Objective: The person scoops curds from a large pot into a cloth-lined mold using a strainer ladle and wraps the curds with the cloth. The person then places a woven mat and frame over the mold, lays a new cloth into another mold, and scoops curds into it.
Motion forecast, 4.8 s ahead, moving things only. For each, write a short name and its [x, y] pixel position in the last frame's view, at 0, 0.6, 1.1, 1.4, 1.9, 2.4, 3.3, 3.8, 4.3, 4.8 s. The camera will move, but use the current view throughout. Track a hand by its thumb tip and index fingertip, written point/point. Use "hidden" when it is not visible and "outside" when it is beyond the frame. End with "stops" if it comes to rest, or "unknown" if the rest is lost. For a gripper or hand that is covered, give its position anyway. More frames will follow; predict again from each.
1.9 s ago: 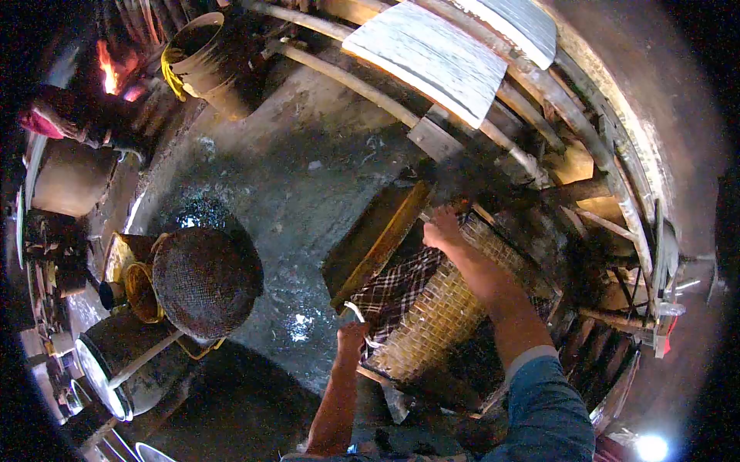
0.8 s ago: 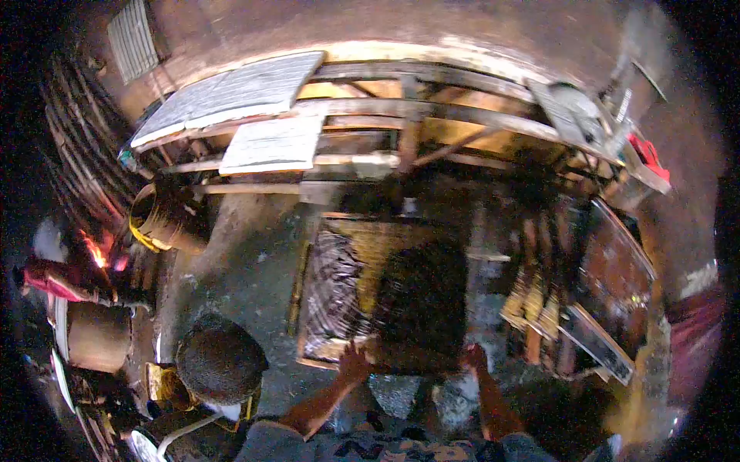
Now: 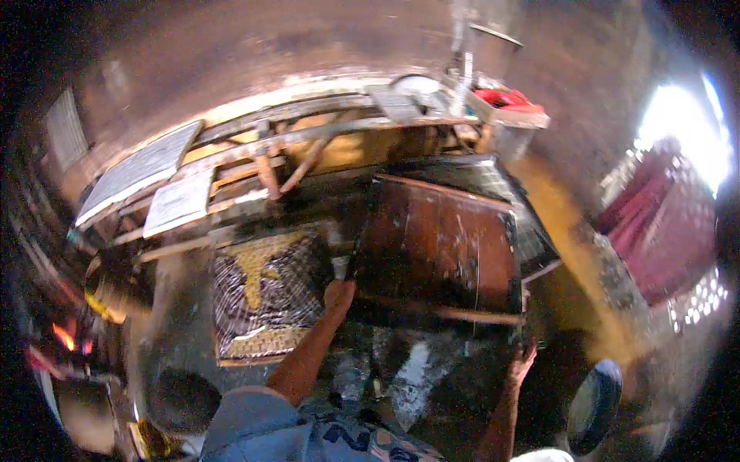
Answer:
dark brown wooden board: [437, 252] [261, 292] [252, 292] [253, 286] [254, 295] [259, 293] [265, 295] [265, 295] [265, 295] hidden
square wooden mold with grid bottom: [503, 202] [503, 202] [503, 202] [503, 202] [503, 202] [503, 202] [463, 229] [387, 295] [332, 295] [286, 294]
left hand: [347, 285]/[347, 286] [210, 345]/[213, 346] [199, 325]/[199, 329] [206, 315]/[202, 320] [227, 343]/[222, 343] [228, 346]/[226, 346] [437, 301]/[424, 292] [292, 340]/[294, 332] [233, 313]/[234, 315] [212, 308]/[212, 308]
right hand: [511, 352]/[521, 348] [371, 326]/[374, 323] [357, 305]/[354, 301] [344, 294]/[346, 286] [334, 330]/[339, 315] [335, 328]/[342, 323] [445, 400]/[441, 393] [484, 351]/[479, 337] [389, 309]/[399, 297] [340, 299]/[348, 290]

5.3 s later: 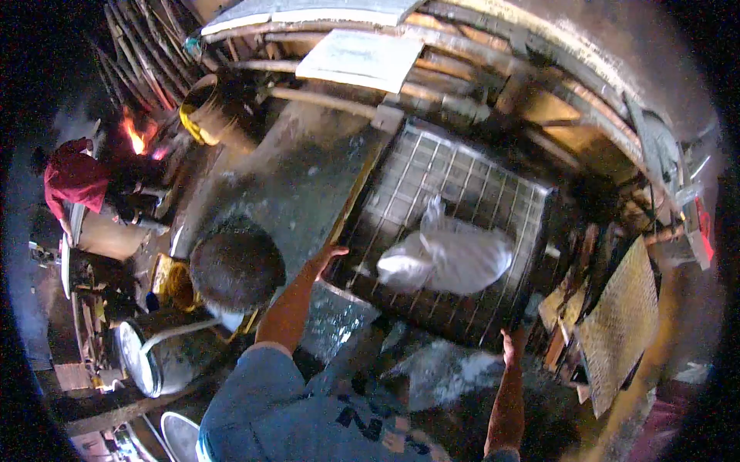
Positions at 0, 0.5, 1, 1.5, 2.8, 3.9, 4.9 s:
white cloth: [446, 256] [446, 256] [446, 256] [446, 256] [430, 260] outside outside
left hand: [347, 252]/[344, 244] [334, 274]/[335, 278] [335, 280]/[336, 282] [334, 281]/[334, 283] [351, 260]/[335, 237] [384, 439]/[400, 435] [188, 456]/[169, 437]
right hand: [505, 329]/[516, 320] [497, 349]/[486, 345] [498, 348]/[494, 344] [497, 347]/[494, 345] [448, 269]/[459, 255] outside outside

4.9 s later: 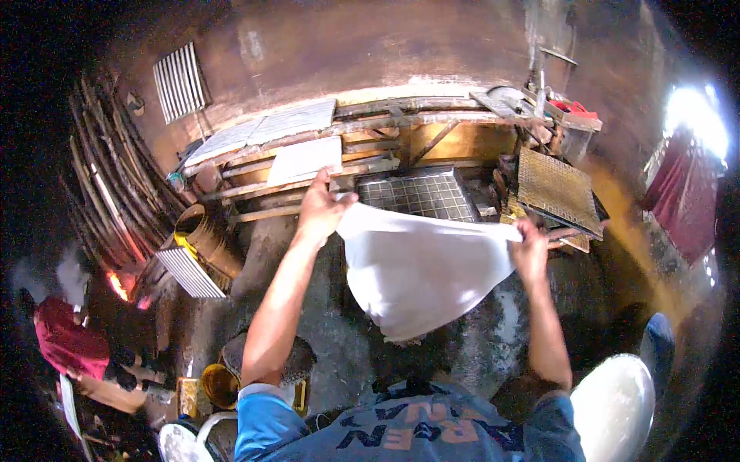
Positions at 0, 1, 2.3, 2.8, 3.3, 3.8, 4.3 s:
white cloth: [422, 268] [501, 236] [431, 218] [442, 142] [414, 152] [404, 183] [415, 237]
left hand: [356, 197]/[347, 180] [283, 254]/[287, 253] [205, 226]/[211, 203] [262, 69]/[270, 68] [302, 85]/[304, 94] [330, 138]/[324, 147] [347, 251]/[342, 257]
right hand: [512, 236]/[514, 227] [616, 139]/[619, 122] [649, 140]/[645, 134] [562, 46]/[556, 46] [509, 70]/[499, 73] [463, 118]/[466, 121] [482, 217]/[488, 212]

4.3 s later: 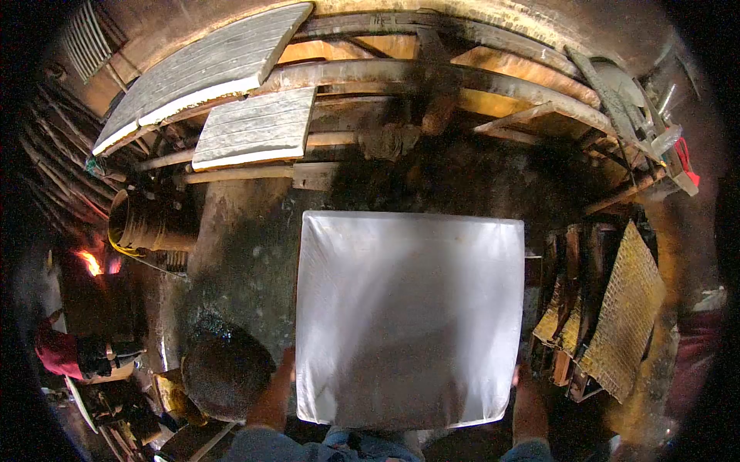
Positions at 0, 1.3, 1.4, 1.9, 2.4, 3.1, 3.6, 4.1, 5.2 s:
white cloth: [408, 318] [415, 310] [415, 310] [415, 310] [415, 310] [411, 316] [410, 337] [408, 384] [411, 337]
left hand: [296, 333]/[291, 329] outside [352, 459]/[356, 456] [280, 403]/[278, 408] [359, 456]/[362, 451] [348, 390]/[358, 384] [328, 444]/[332, 440] outside [194, 399]/[182, 379]
right hand: [521, 323]/[534, 315] outside outside outside outside [379, 426]/[381, 420] [448, 419]/[442, 407] [468, 453]/[474, 449] [616, 425]/[627, 415]

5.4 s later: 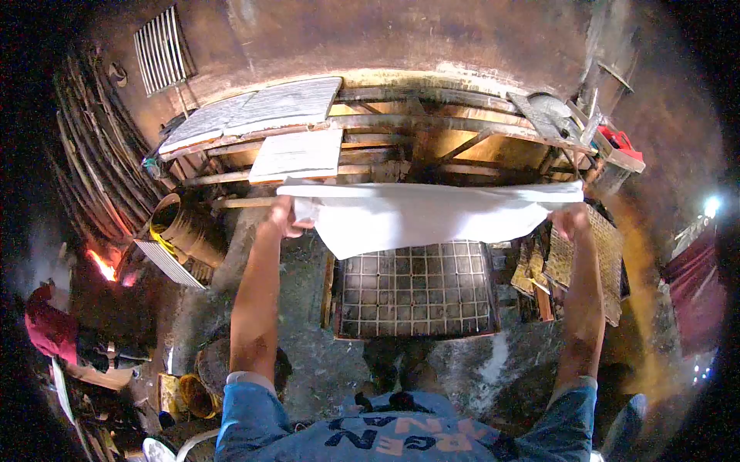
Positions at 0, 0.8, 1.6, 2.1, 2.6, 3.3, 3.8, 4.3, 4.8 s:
white cloth: [422, 214] [411, 118] [413, 140] [421, 263] [418, 295] [414, 283] [431, 278] stops
left hand: [288, 180]/[299, 191] [311, 34]/[321, 41] [286, 76]/[300, 82] [258, 307]/[261, 297] [291, 370]/[287, 364] [331, 380]/[325, 377] [423, 373]/[428, 367] [387, 395]/[390, 392] outside
right hand: [573, 192]/[559, 195] [538, 60]/[529, 61] [565, 99]/[556, 95] [595, 283]/[595, 272] [551, 360]/[551, 352] [483, 380]/[483, 375] outside outside outside

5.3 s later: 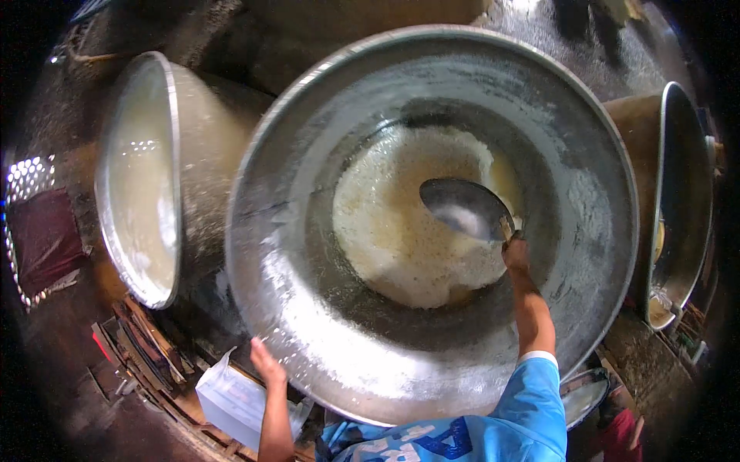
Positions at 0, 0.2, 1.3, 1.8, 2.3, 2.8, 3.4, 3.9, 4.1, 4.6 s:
white cloth: [237, 402] [237, 402] [237, 402] [237, 402] [269, 431] [265, 438] [241, 429] [241, 429] [241, 429] hidden
metal ladle with wooden handle: [466, 209] [459, 217] [413, 355] outside [233, 453] [236, 446] [135, 450] [452, 312] [477, 310] [502, 219]
left hand: [253, 341]/[265, 334] [252, 346]/[255, 340] [250, 377]/[250, 362] outside/[278, 457] [284, 456]/[282, 453] [287, 457]/[279, 451] [261, 443]/[267, 434] [269, 389]/[282, 366] [266, 384]/[276, 360] [263, 388]/[267, 374]
right hand: [505, 245]/[515, 238] [495, 245]/[502, 237] [483, 401]/[488, 399] outside outside [260, 453]/[261, 452] outside/[172, 458] [408, 351]/[409, 355] [435, 307]/[431, 311] [477, 249]/[475, 254]

